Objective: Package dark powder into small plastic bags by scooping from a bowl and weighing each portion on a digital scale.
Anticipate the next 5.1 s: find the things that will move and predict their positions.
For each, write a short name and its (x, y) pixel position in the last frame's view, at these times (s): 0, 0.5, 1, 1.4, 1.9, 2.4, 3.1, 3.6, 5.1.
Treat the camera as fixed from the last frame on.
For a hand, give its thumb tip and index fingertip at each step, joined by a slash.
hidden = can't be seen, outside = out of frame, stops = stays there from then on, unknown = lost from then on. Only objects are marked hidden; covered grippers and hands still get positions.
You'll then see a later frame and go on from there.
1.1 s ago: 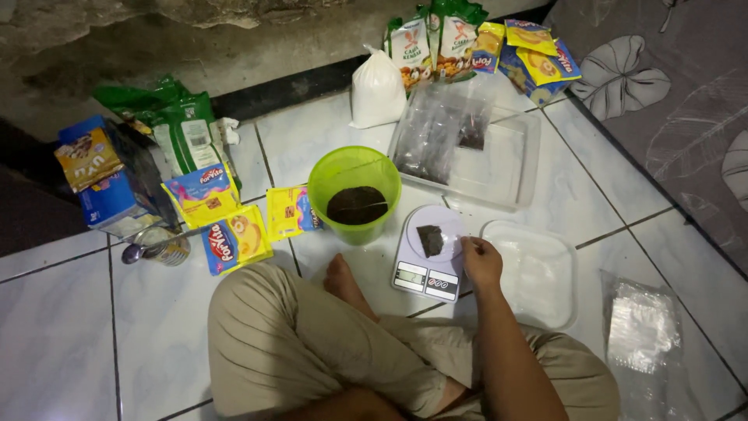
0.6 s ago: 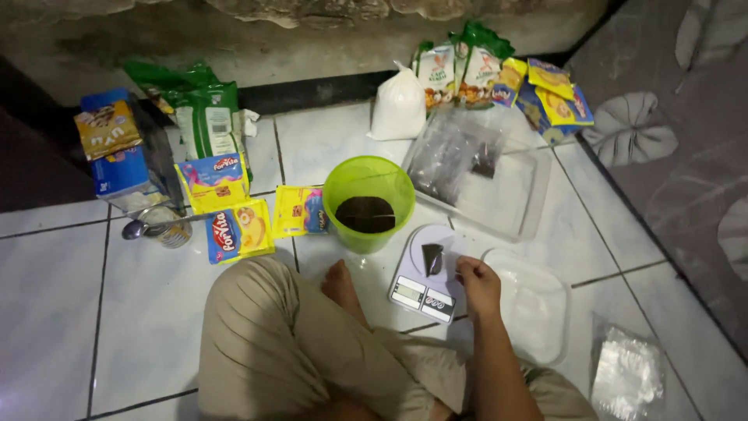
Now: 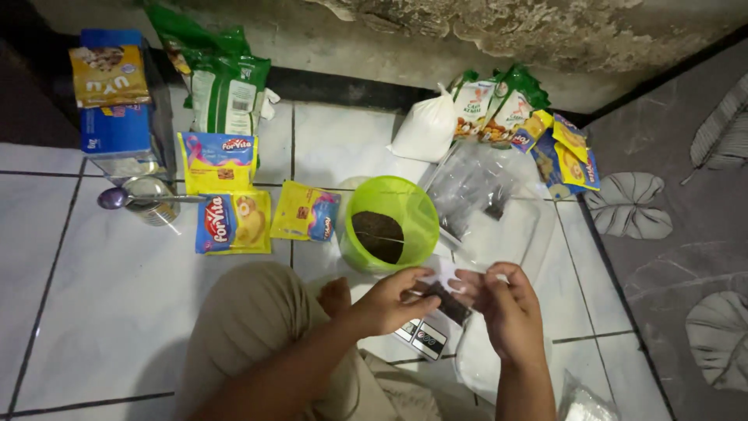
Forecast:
small clear plastic bag of dark powder: (446, 296) (419, 244) (411, 244) (410, 243) (408, 242) (410, 243) (408, 242) (411, 243) (433, 285)
left hand: (435, 303)/(434, 277) (413, 257)/(419, 261) (403, 249)/(421, 258) (405, 252)/(422, 262) (407, 252)/(421, 260) (408, 253)/(422, 263) (408, 253)/(420, 265) (410, 255)/(422, 263) (427, 291)/(432, 282)
right hand: (489, 274)/(489, 275) (422, 216)/(409, 210) (417, 217)/(407, 212) (419, 218)/(408, 215) (414, 217)/(407, 210) (419, 218)/(412, 211) (416, 218)/(410, 211) (417, 220)/(410, 211) (460, 290)/(464, 267)

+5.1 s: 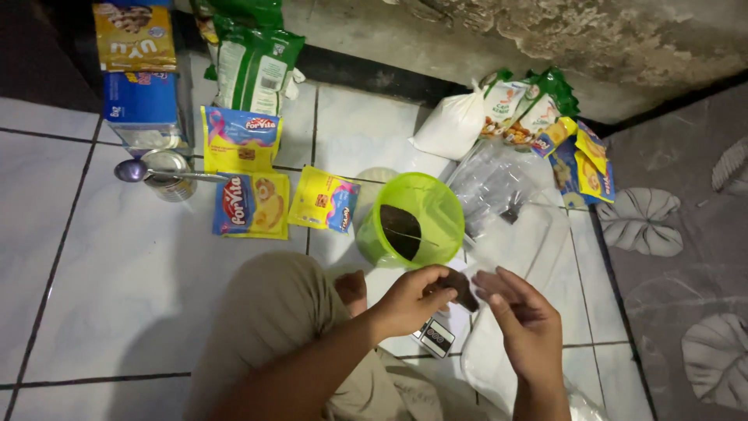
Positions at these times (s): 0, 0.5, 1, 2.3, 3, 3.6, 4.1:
small clear plastic bag of dark powder: (462, 288) (480, 312) (454, 286) (458, 285) (463, 286) (477, 285) (456, 332)
left hand: (454, 292)/(458, 284) (429, 360)/(420, 343) (420, 352)/(407, 343) (420, 382)/(392, 352) (415, 382)/(397, 352) (438, 353)/(425, 334) (454, 352)/(459, 326)
right hand: (492, 296)/(495, 272) (500, 309)/(494, 307) (481, 304)/(484, 298) (487, 306)/(490, 302) (483, 290)/(491, 289) (485, 299)/(502, 273) (483, 338)/(502, 296)

